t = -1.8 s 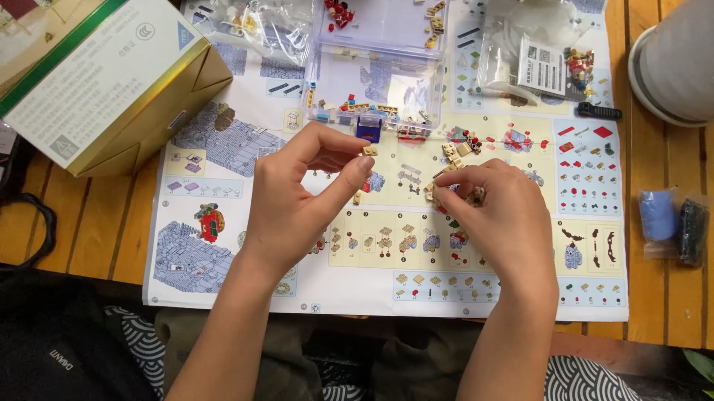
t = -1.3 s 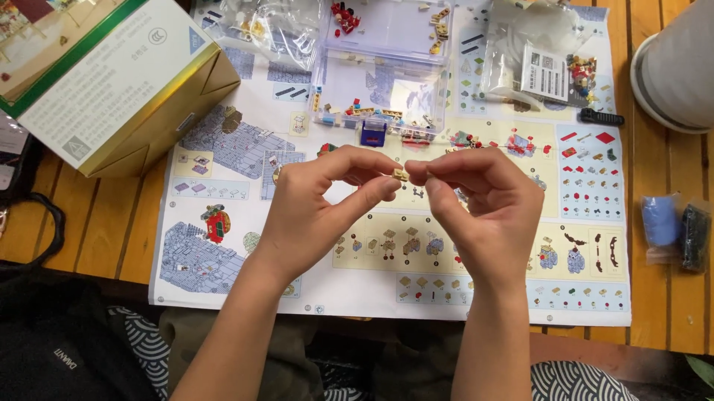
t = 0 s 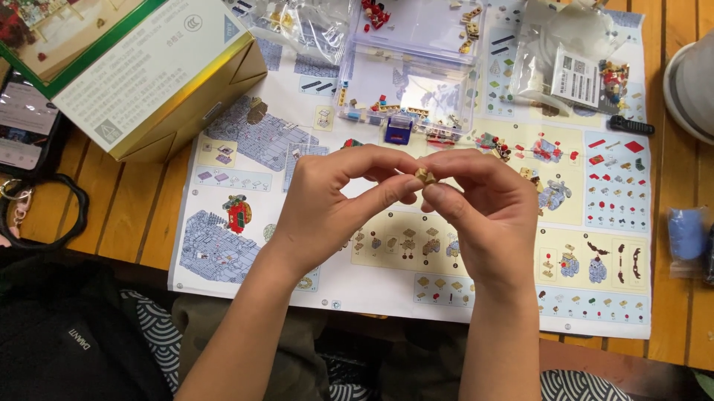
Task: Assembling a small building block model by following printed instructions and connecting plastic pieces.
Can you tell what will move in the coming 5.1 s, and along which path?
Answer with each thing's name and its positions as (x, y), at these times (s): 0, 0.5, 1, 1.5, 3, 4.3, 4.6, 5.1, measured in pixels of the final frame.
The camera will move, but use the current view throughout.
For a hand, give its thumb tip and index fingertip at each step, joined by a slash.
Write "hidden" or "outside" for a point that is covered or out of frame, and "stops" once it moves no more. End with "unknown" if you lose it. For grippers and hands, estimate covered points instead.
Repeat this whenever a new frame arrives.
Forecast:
small tan block assembly: (424, 176) (427, 167) (430, 167) (423, 169) (435, 199) (425, 176) (420, 195) hidden
left hand: (418, 185)/(420, 176) (417, 177)/(419, 166) (424, 178)/(425, 175) (416, 177)/(419, 178) (431, 202)/(438, 190) (421, 187)/(421, 174) (422, 214)/(428, 175) (395, 215)/(401, 207)
right hand: (428, 191)/(437, 173) (426, 185)/(439, 157) (434, 176)/(444, 161) (430, 176)/(435, 167) (443, 201)/(429, 196) (440, 173)/(426, 179) (432, 185)/(422, 201) (551, 203)/(543, 199)

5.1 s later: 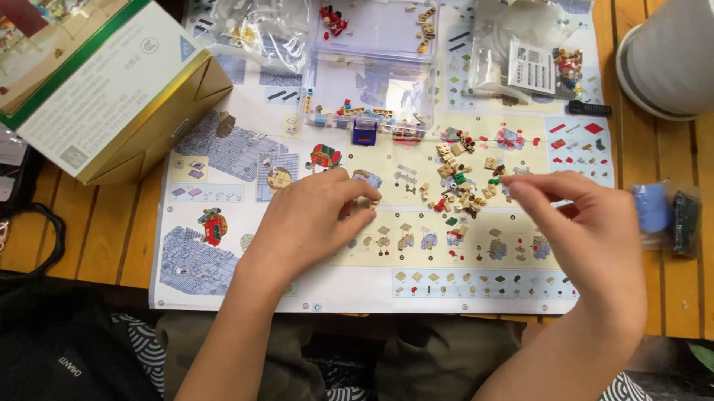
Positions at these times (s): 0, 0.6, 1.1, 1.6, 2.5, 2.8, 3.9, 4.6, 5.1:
small tan block assembly: hidden hidden hidden hidden (376, 188) (381, 191) (390, 184) (391, 184) (400, 206)
tiny tan plastic piece: hidden hidden hidden hidden (475, 199) (476, 199) (394, 184) hidden hidden
left hand: (369, 212)/(375, 203) (354, 212)/(366, 201) (348, 203)/(356, 196) (364, 185)/(380, 164) (374, 200)/(381, 179) (380, 202)/(387, 181) (382, 194)/(394, 177) (385, 194)/(391, 172) (391, 212)/(392, 196)
right hand: (514, 186)/(508, 183) (505, 199)/(497, 190) (491, 191)/(480, 182) (482, 188)/(470, 180) (496, 211)/(482, 207) (486, 208)/(478, 200) (396, 185)/(397, 179) (399, 188)/(401, 179) (409, 208)/(406, 196)

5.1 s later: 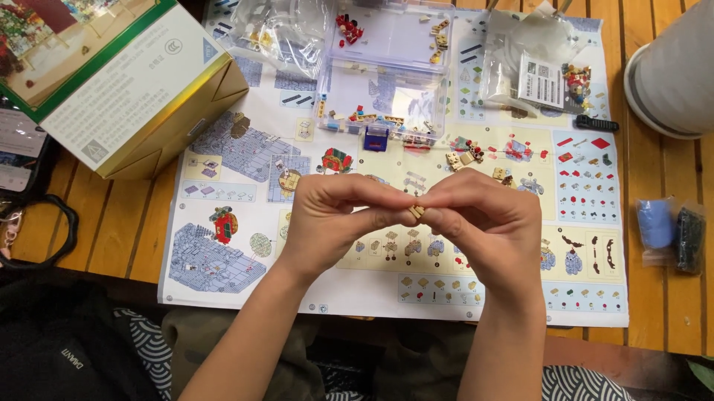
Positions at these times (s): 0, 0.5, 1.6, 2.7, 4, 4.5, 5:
small tan block assembly: (416, 212) (421, 219) (414, 203) (429, 211) (423, 226) (423, 227) (415, 187)
left hand: (407, 217)/(409, 201) (411, 222)/(412, 211) (413, 204)/(410, 193) (421, 219)/(419, 201) (419, 230)/(417, 216) (416, 229)/(418, 219) (407, 197)/(414, 174)
right hand: (425, 214)/(423, 202) (425, 223)/(423, 213) (423, 209)/(420, 202) (439, 209)/(431, 201) (429, 227)/(425, 216) (424, 228)/(423, 218) (420, 189)/(434, 182)

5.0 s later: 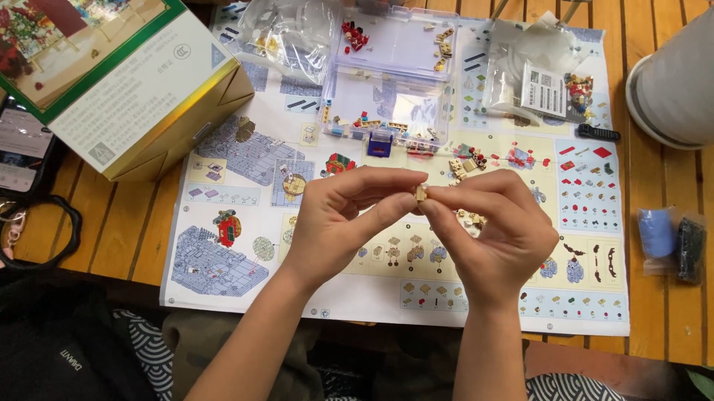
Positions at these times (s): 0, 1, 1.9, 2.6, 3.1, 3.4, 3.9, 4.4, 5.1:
small tan block assembly: (421, 194) (418, 205) (382, 189) (405, 187) (418, 184) (415, 181) (417, 184) (420, 187) (424, 189)
left hand: (412, 204)/(420, 181) (410, 207)/(411, 195) (383, 188)/(377, 142) (405, 194)/(392, 137) (424, 195)/(405, 147) (423, 194)/(405, 153) (421, 195)/(408, 157) (421, 193)/(411, 161) (421, 196)/(416, 165)
right hand: (426, 195)/(439, 189) (411, 206)/(422, 201) (544, 173)/(537, 162) (520, 217)/(509, 208) (505, 214)/(489, 200) (503, 210)/(481, 204) (525, 217)/(492, 213) (486, 203)/(487, 177) (539, 200)/(508, 187)

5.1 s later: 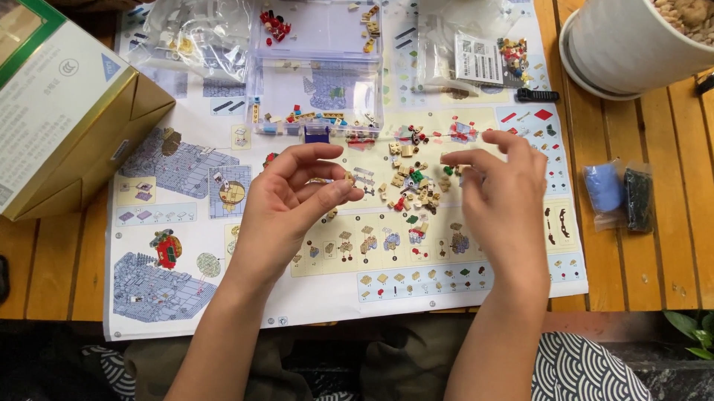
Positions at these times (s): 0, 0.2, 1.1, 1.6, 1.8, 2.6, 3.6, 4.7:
small tan block assembly: (349, 178) (353, 180) (350, 177) (350, 176) (348, 176) (344, 174) (331, 179) (347, 183)
left hand: (345, 186)/(339, 154) (347, 187)/(340, 155) (342, 184)/(338, 151) (338, 180)/(337, 160) (336, 178)/(335, 159) (333, 174)/(333, 159) (331, 190)/(332, 166) (343, 187)/(350, 170)
right hand: (474, 171)/(443, 163) (491, 171)/(466, 157) (471, 177)/(443, 175) (455, 197)/(437, 194) (441, 197)/(430, 193) (482, 146)/(481, 146) (503, 154)/(480, 146) (471, 195)/(473, 195)

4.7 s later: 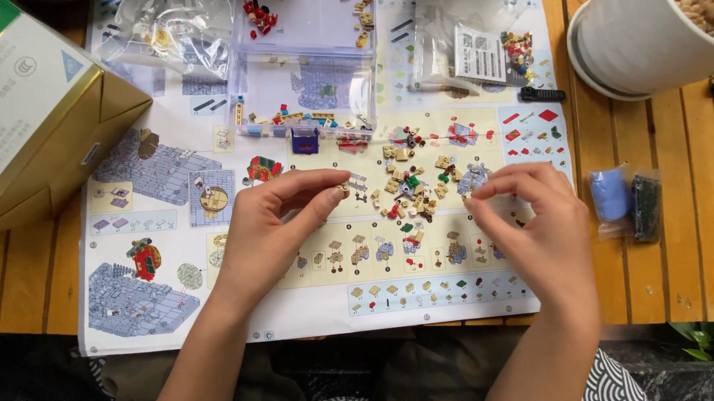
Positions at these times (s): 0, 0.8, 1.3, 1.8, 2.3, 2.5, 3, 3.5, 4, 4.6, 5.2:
small tan block assembly: (343, 190) (320, 179) (315, 171) (311, 169) (322, 177) hidden hidden hidden hidden hidden hidden
left hand: (338, 195)/(346, 176) (315, 185)/(319, 164) (310, 177)/(312, 155) (308, 175)/(312, 156) (318, 186)/(326, 169) (313, 182)/(317, 166) (299, 170)/(303, 156) (294, 171)/(300, 154) (308, 186)/(318, 171) (318, 189)/(328, 176) (310, 185)/(320, 174)
right hand: (473, 203)/(476, 202) (430, 199)/(440, 204) (370, 214)/(387, 171) (424, 187)/(445, 158) (448, 185)/(451, 164) (440, 175)/(442, 157) unknown

